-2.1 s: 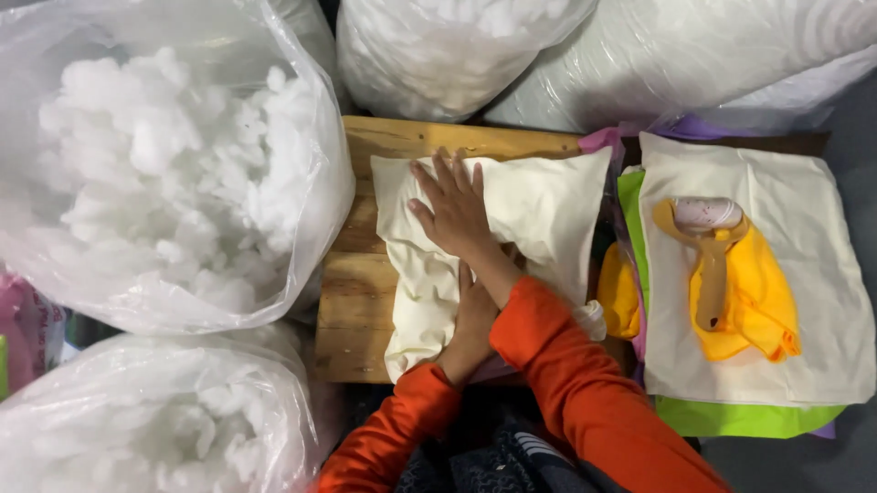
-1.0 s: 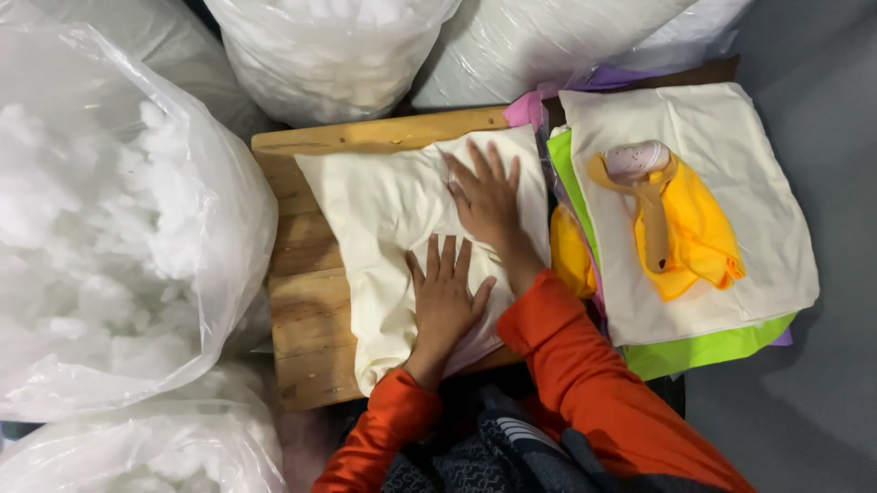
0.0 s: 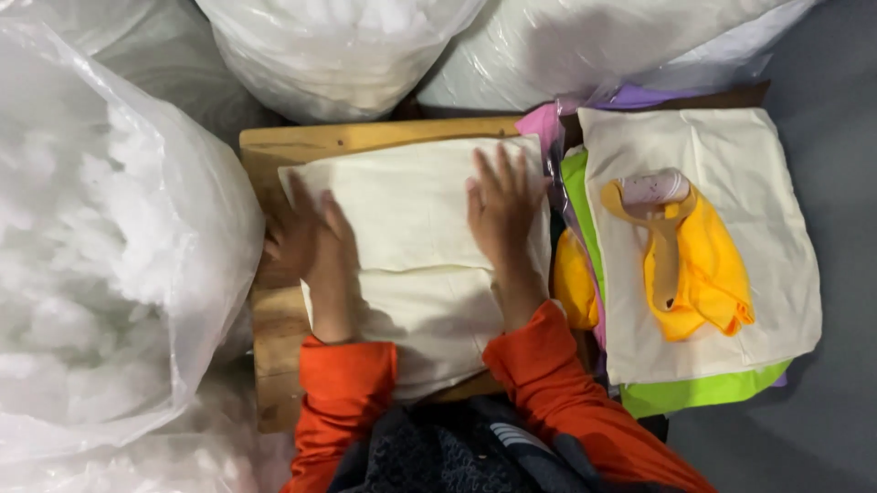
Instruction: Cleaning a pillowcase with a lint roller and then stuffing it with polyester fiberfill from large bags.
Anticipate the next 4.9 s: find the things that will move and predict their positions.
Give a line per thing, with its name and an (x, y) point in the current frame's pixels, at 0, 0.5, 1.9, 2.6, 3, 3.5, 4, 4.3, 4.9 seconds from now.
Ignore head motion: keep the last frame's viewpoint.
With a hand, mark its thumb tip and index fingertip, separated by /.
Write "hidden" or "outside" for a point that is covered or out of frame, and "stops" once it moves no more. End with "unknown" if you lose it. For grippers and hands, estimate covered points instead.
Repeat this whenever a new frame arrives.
left hand: (341, 202)/(306, 178) (412, 217)/(378, 179) (398, 331)/(367, 294) (407, 221)/(387, 177) (418, 220)/(398, 179) (424, 217)/(412, 183) (423, 215)/(409, 178) (423, 220)/(417, 186) (428, 321)/(411, 279)
right hand: (470, 191)/(473, 160) (470, 204)/(476, 169) (433, 326)/(432, 289) (399, 221)/(390, 188) (434, 212)/(432, 173) (412, 211)/(406, 180) (438, 212)/(438, 171) (424, 217)/(416, 182) (478, 272)/(474, 241)

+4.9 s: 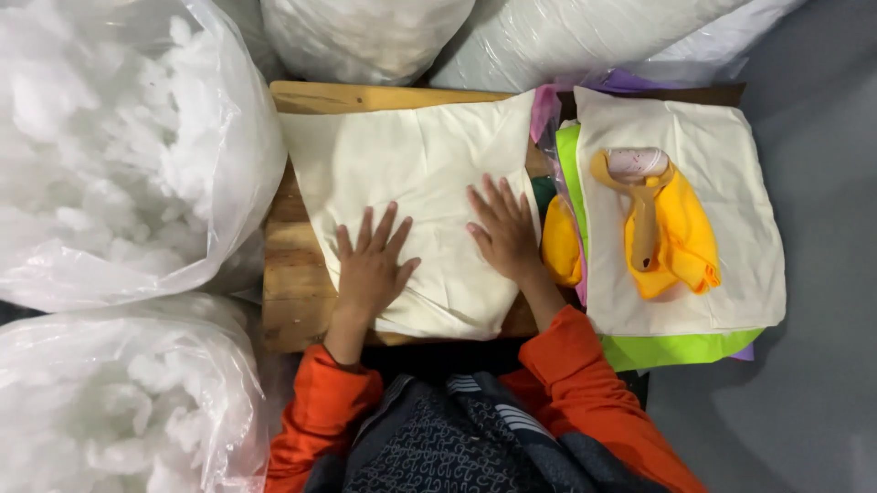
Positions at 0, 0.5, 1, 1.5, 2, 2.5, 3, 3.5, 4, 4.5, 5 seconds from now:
cream fabric pillowcase: (422, 216) (416, 216) (421, 223) (446, 245) (431, 248) (424, 270) (431, 290) (435, 245) (417, 250) (428, 232) (416, 218)
left hand: (422, 254)/(410, 214) (402, 326)/(391, 283) (347, 266)/(367, 261) (325, 265)/(305, 199) (293, 248)/(315, 212) (326, 290)/(288, 288) (306, 280)/(344, 271) (275, 265)/(319, 230) (274, 253)/(313, 220) (328, 242)/(295, 219) (381, 219)/(382, 206)
right hand: (471, 220)/(469, 189) (453, 298)/(454, 296) (529, 239)/(531, 224) (573, 206)/(542, 196) (524, 257)/(547, 214) (515, 271)/(520, 218) (542, 258)/(540, 255) (559, 187)/(524, 196) (563, 204)/(526, 190) (513, 220)/(510, 211) (452, 269)/(447, 253)

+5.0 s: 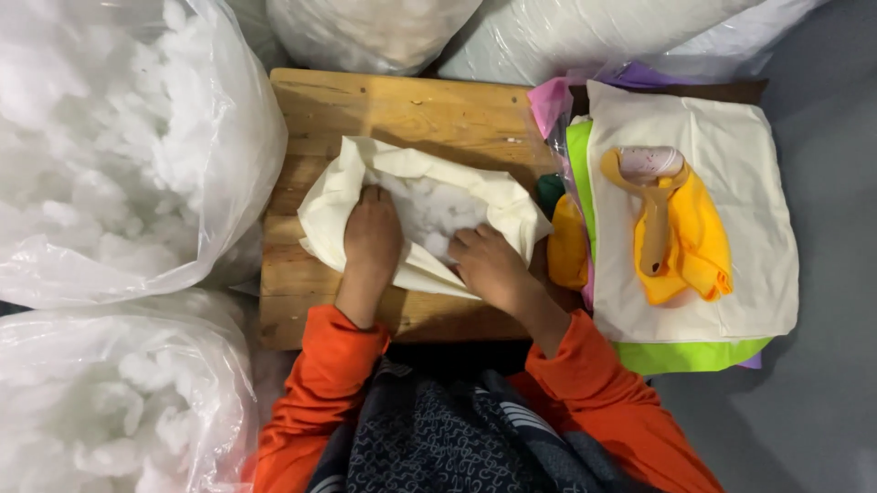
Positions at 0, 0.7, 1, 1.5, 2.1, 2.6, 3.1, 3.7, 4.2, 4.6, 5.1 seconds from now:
cream fabric pillowcase: (422, 216) (427, 252) (430, 257) (434, 230) (436, 217) (423, 192) (436, 228) (436, 227) (412, 222) (417, 203) (419, 220)
left hand: (387, 217)/(388, 204) (407, 253)/(407, 238) (369, 261)/(366, 249) (401, 273)/(399, 226) (295, 202)/(290, 207) (397, 214)/(397, 213) (421, 264)/(436, 250) (439, 238)/(427, 203) (370, 204)/(371, 201) (396, 206)/(393, 184) (395, 243)/(396, 203)
right hand: (458, 269)/(453, 254) (441, 260)/(427, 232) (480, 277)/(457, 268) (559, 205)/(550, 189) (582, 190)/(585, 182) (456, 213)/(447, 196) (415, 218)/(400, 203) (447, 233)/(448, 218) (460, 266)/(452, 228) (454, 209)/(445, 171) (465, 229)/(449, 194)

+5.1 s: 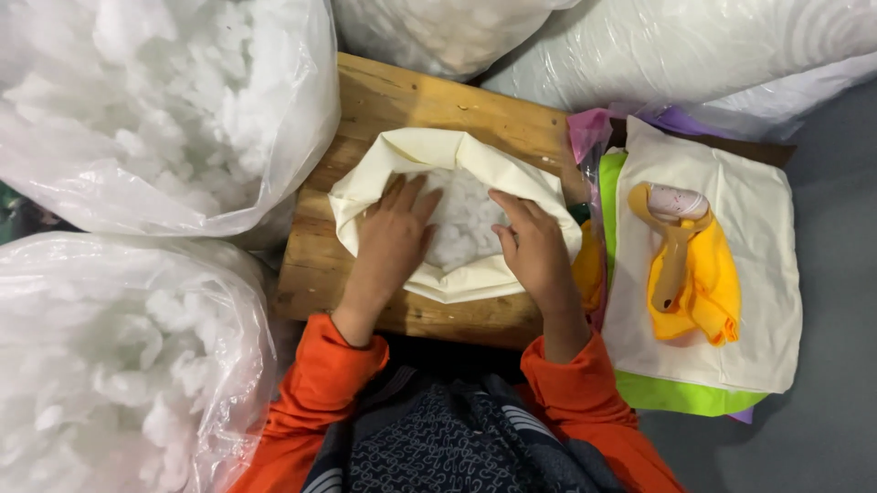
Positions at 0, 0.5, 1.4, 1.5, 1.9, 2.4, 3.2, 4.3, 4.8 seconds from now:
clump of white fiberfill: hidden hidden (144, 405) (142, 409) (194, 340) (520, 193) (467, 208) (434, 223) (458, 207)
left hand: (426, 232)/(434, 194) (411, 348)/(413, 312) (179, 458)/(0, 416) (174, 446)/(4, 418) (44, 467)/outside (405, 489)/(370, 467) (408, 226)/(415, 183) (417, 222)/(436, 182) (465, 239)/(471, 185)
right hand: (497, 230)/(488, 194) (431, 277)/(425, 264) (168, 391)/(151, 368) (154, 412)/(151, 389) (175, 423)/(167, 380) (400, 302)/(402, 273) (520, 210)/(523, 210) (463, 240)/(445, 200) (474, 231)/(469, 211)

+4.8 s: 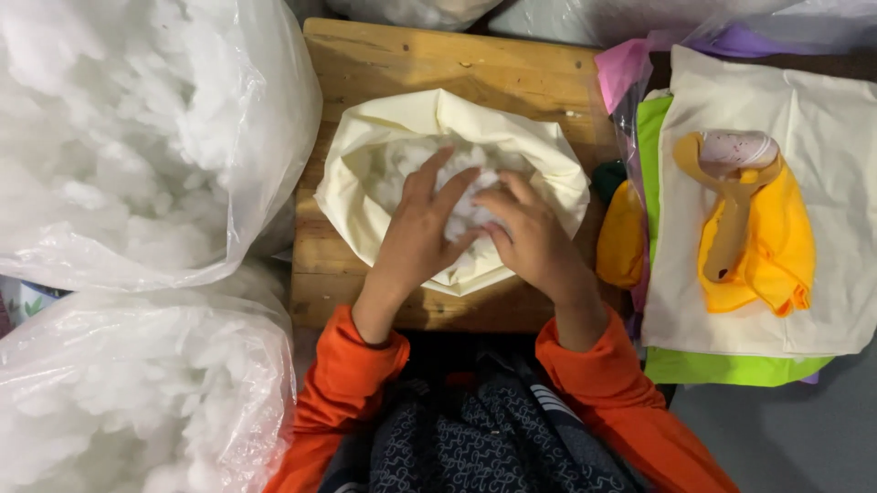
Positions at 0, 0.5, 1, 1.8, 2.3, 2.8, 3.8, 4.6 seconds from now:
cream fabric pillowcase: (452, 192) (452, 192) (452, 192) (452, 192) (473, 210) (493, 208) (495, 224) (478, 211)
clump of white fiberfill: (466, 199) (450, 194) (456, 180) (472, 201) hidden hidden hidden hidden
left hand: (478, 234)/(478, 174) (433, 170)/(431, 158) (449, 240)/(447, 166) (344, 211)/(325, 191) (374, 202)/(373, 208) (284, 213)/(282, 220) (364, 221)/(340, 178) (364, 237)/(345, 178)
right hand: (488, 223)/(479, 201) (456, 241)/(463, 187) (455, 204)/(448, 187) (629, 189)/(632, 174) (571, 183)/(569, 184) (685, 179)/(698, 181) (649, 201)/(605, 186) (513, 224)/(501, 220)

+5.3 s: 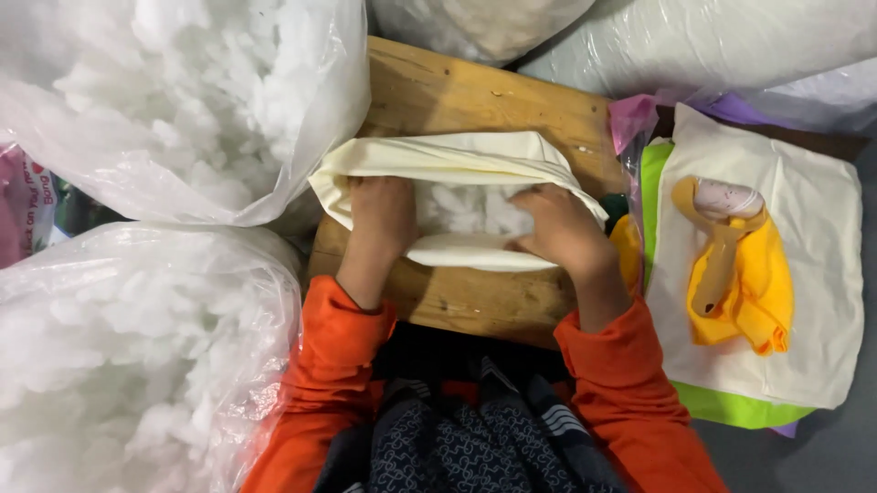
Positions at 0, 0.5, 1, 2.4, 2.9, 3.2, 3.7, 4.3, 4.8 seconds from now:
cream fabric pillowcase: (459, 200) (473, 237) (469, 248) stops
clump of white fiberfill: hidden hidden hidden (199, 367) (494, 233) (424, 253) (418, 262) (466, 265) (398, 255)
left hand: (439, 211)/(439, 188) (440, 224)/(441, 197) (328, 372)/(315, 344) (328, 401)/(218, 403) (479, 256)/(453, 241) (404, 260)/(379, 262) (408, 256)/(385, 262) (484, 245)/(465, 233) (403, 218)/(381, 215)
right hand: (507, 246)/(509, 202) (479, 251)/(464, 226) (363, 344)/(345, 319) (261, 458)/(262, 411) (514, 264)/(514, 239) (543, 240)/(538, 205) (524, 255)/(530, 215) (499, 296)/(516, 221) (458, 257)/(446, 203)

